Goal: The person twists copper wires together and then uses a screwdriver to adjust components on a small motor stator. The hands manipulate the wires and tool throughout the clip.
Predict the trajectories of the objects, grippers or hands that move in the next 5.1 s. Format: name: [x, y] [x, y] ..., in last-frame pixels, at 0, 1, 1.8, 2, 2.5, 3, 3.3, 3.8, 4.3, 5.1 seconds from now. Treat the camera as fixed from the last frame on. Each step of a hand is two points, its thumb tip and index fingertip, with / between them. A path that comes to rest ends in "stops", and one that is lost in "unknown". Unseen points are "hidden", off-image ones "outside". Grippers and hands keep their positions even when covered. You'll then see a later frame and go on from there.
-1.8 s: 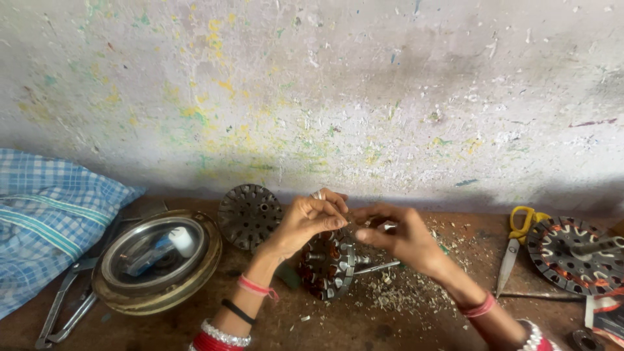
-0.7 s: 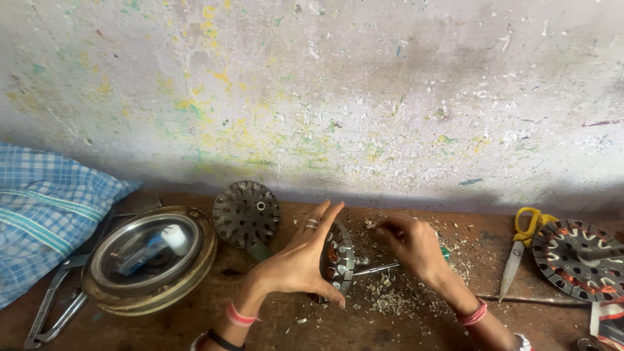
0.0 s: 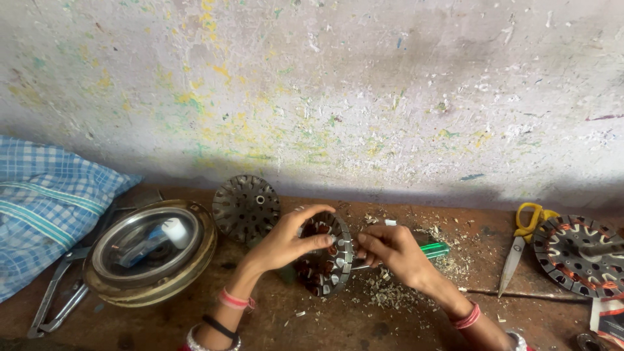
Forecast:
small motor stator with copper windings and shaft: [326, 254] [325, 240] [328, 224] [326, 223] [328, 221] [332, 213] [341, 210] [347, 210] stops
left hand: [331, 239]/[333, 212] [327, 210]/[336, 203] [333, 194]/[344, 191] [329, 184]/[339, 175] [302, 264]/[334, 187] [313, 246]/[333, 192] [326, 239]/[339, 198] [349, 211]/[327, 218] [364, 248]/[353, 186] [362, 243]/[353, 184]
right hand: [365, 242]/[359, 247] [388, 235]/[373, 233] [345, 254]/[351, 228] [347, 243]/[347, 231] [350, 241]/[350, 232] [351, 245]/[350, 226] [358, 237]/[357, 225] [371, 236]/[367, 226] [384, 232]/[375, 219] [390, 216]/[385, 219]

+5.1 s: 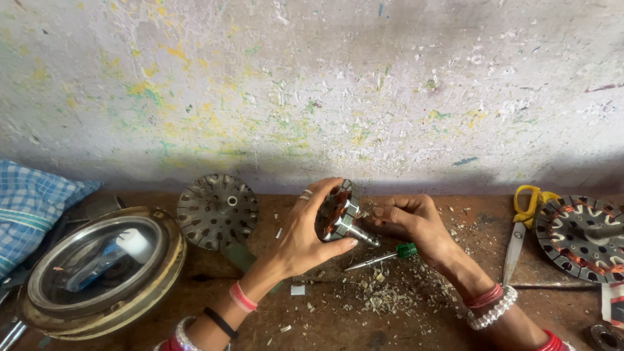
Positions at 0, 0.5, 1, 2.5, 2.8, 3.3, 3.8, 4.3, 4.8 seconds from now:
left hand: [354, 249]/[339, 182] [354, 237]/[350, 195] stops
right hand: [383, 214]/[377, 218] [389, 216]/[385, 216] [409, 201]/[407, 212] [373, 212]/[369, 215] [379, 214]/[373, 215] [376, 206]/[365, 216] [378, 219]/[374, 222] [388, 203]/[378, 223] [374, 209]/[366, 226]

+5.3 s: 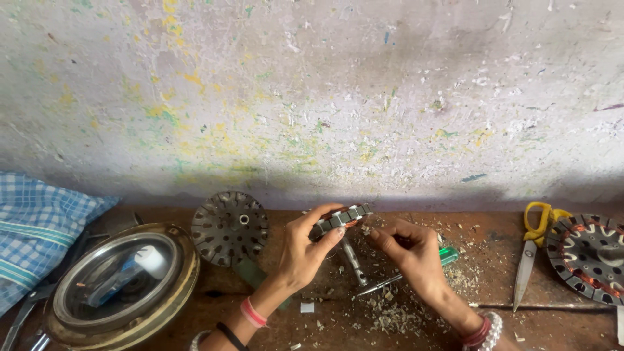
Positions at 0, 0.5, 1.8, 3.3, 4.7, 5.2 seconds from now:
small motor stator with copper windings and shaft: [341, 221] [333, 216] [331, 212] [315, 208] [334, 216] [344, 229]
left hand: [340, 231]/[343, 213] [331, 223]/[333, 210] [315, 216]/[325, 204] [320, 215]/[317, 212] [337, 229]/[336, 202] [348, 246]/[342, 214]
right hand: [378, 237]/[376, 243] [367, 250]/[366, 245] [351, 221]/[356, 205] [332, 205]/[328, 199] [364, 184]/[356, 187] [371, 232]/[365, 229]

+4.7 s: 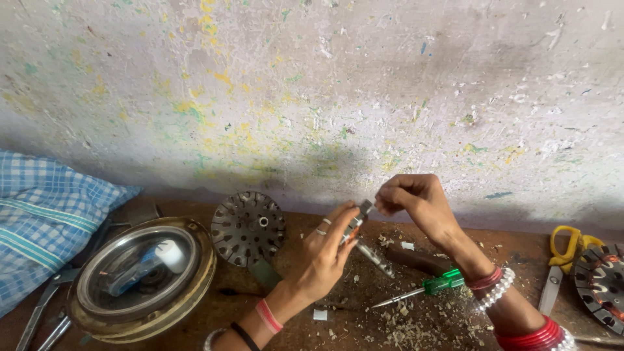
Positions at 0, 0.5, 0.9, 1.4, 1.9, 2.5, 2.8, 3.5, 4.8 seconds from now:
small motor stator with copper windings and shaft: [353, 224] [363, 238] [357, 243] [360, 242] [361, 243] [359, 242] [360, 242] [359, 241] [364, 238]
green-handled screwdriver: [425, 289] [425, 289] [425, 289] [417, 292] [426, 273] [431, 260] [426, 267] [416, 270] [417, 266]
left hand: [355, 237]/[357, 211] [366, 255]/[362, 222] [367, 255]/[362, 229] [366, 254]/[365, 233] [365, 256]/[364, 233] [362, 256]/[362, 227] [363, 257]/[364, 232] [366, 255]/[366, 220] [368, 255]/[366, 226]
right hand: [386, 193]/[378, 196] [391, 244]/[384, 239] [404, 253]/[397, 241] [405, 291]/[403, 273] [419, 282]/[416, 275] [415, 258]/[405, 246] [409, 258]/[403, 249] [396, 261]/[390, 251] [396, 261]/[388, 253]

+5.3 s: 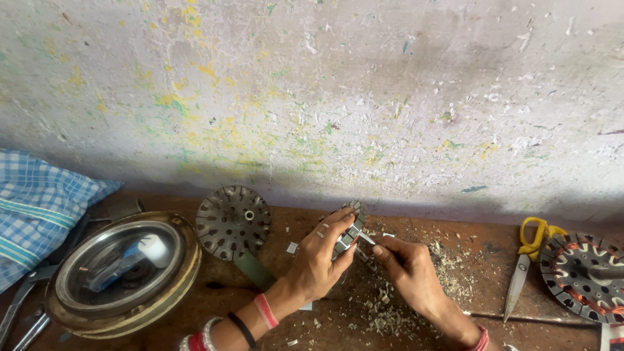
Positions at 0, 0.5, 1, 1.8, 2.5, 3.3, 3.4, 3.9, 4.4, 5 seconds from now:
left hand: [353, 247]/[349, 218] [354, 244]/[349, 218] [354, 243]/[349, 216] [354, 246]/[350, 217] [355, 267]/[357, 200] [338, 258]/[354, 203] [338, 259]/[354, 204] [338, 257]/[354, 205] [339, 268]/[355, 206] [335, 262]/[352, 208]
right hand: [379, 251]/[371, 248] [379, 248]/[370, 242] [381, 245]/[375, 253] [376, 246]/[373, 258] stops

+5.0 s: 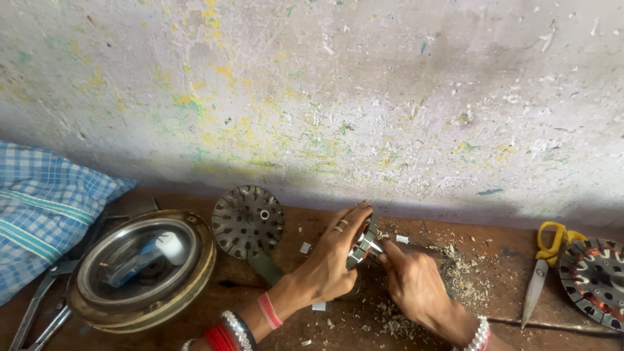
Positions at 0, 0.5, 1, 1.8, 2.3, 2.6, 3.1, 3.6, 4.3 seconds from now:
green-handled screwdriver: [406, 268] [408, 263] [409, 262] [416, 265] [432, 248] [451, 249] [447, 254] [472, 285] [435, 293]
left hand: [348, 263]/[366, 210] [349, 265]/[365, 209] [350, 264]/[366, 205] [372, 262]/[365, 232] [368, 254]/[362, 224] [364, 253]/[362, 223] [366, 253]/[363, 223] stops
right hand: [387, 254]/[388, 264] [391, 256]/[389, 268] [389, 253]/[391, 265] [398, 262]/[388, 245] [422, 240]/[415, 237] [447, 228]/[437, 220] [447, 229]/[442, 222] [445, 240]/[432, 239] [400, 261]/[403, 263]

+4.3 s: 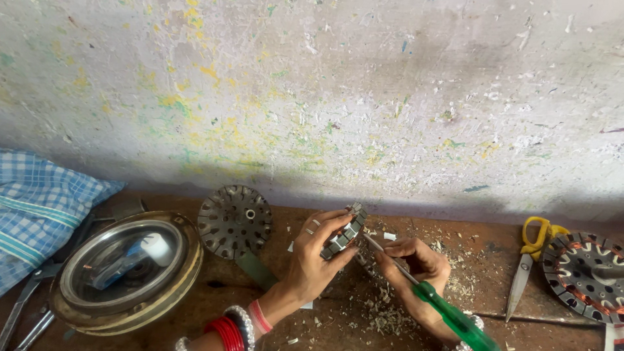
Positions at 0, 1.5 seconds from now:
green-handled screwdriver: [419, 287] [389, 299]
right hand: [385, 256]/[389, 258] [366, 276]/[369, 263]

